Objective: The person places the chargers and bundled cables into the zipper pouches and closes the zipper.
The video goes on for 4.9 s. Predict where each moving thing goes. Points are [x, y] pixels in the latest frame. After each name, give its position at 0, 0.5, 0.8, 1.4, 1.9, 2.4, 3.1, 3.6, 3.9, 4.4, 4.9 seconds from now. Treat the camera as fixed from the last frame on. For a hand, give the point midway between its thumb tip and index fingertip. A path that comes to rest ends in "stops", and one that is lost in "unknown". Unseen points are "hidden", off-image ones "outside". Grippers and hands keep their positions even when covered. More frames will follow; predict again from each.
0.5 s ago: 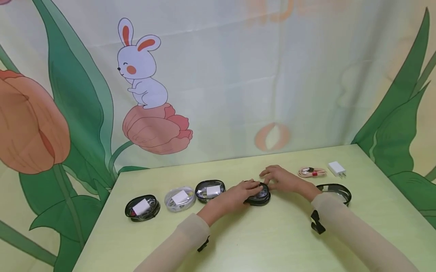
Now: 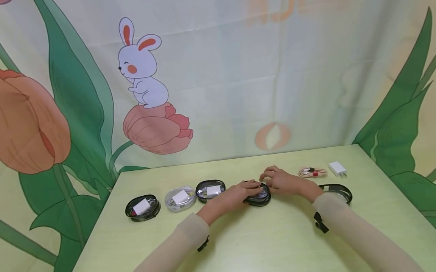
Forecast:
right hand: [258, 182] [258, 182] [258, 183] [262, 188] [261, 189] [260, 184] [258, 189] [251, 182] [254, 186] [255, 181] [258, 192]

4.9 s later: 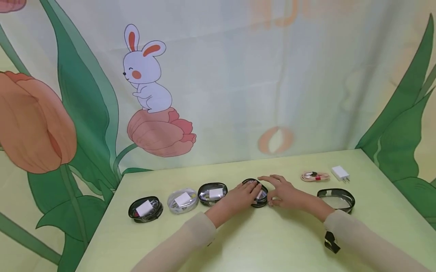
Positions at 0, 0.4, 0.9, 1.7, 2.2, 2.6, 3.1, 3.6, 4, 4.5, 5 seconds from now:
black-rimmed clear zipper pouch: [336, 200] [336, 200] [336, 200] [336, 200] [336, 200] [336, 200] [336, 200] [327, 202] [309, 198] [307, 199] [303, 197]
left hand: [248, 186] [247, 189] [248, 185] [246, 185] [254, 187] [276, 196] [304, 207] [306, 203] [303, 199] [304, 191] [296, 190]
right hand: [260, 195] [259, 188] [259, 186] [259, 190] [280, 181] [297, 175] [308, 173] [309, 171] [310, 171] [309, 173] [297, 173]

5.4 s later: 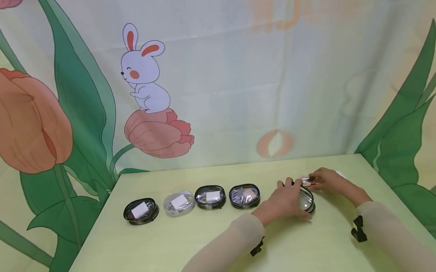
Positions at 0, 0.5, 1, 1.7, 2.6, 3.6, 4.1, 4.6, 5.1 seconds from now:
bundled pinkish cable with red plugs: [311, 182] [310, 179] [312, 178] [309, 182] [300, 195] [296, 199] stops
left hand: [292, 191] [285, 194] [287, 193] [287, 191] [287, 191] [284, 189] stops
right hand: [295, 177] [294, 175] [296, 174] [294, 178] [289, 188] unknown

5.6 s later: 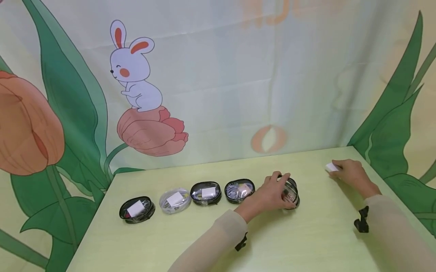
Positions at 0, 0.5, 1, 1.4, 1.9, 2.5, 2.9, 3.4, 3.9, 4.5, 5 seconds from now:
black-rimmed clear zipper pouch: [287, 193] [288, 192] [288, 192] [288, 192] [287, 194] [286, 195] [286, 194] [281, 194] [277, 190] [278, 192] [277, 194]
white wall charger: [332, 167] [326, 167] [311, 171] [297, 183] [289, 193] [288, 193] [287, 194] [285, 194] hidden hidden hidden
left hand: [280, 182] [280, 183] [280, 182] [280, 182] [280, 183] [272, 181] [281, 190] [270, 188] [269, 189] [271, 189] [268, 194]
right hand: [314, 163] [306, 162] [292, 167] [280, 177] [277, 183] [283, 179] [283, 180] [285, 177] [276, 178] [276, 181] [275, 186]

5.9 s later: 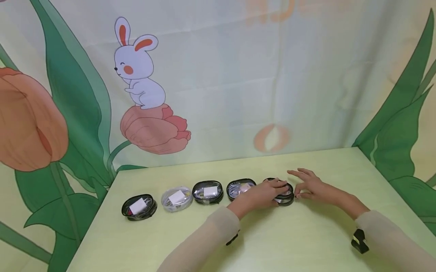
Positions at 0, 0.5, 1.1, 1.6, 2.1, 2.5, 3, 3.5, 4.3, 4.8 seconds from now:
left hand: [272, 189] [273, 182] [273, 179] [269, 181] [269, 181] [267, 182] [268, 182] [268, 183] [268, 185] [263, 182]
right hand: [284, 191] [282, 190] [282, 190] [281, 186] [275, 192] [279, 186] [278, 189] [277, 192] [279, 194] [282, 184]

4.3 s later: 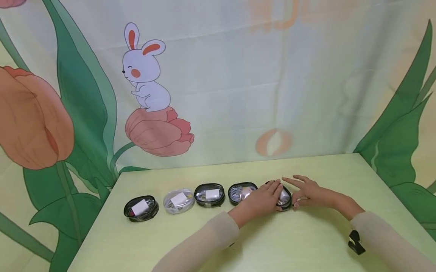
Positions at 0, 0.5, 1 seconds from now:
right hand: [280, 197] [283, 188] [284, 195]

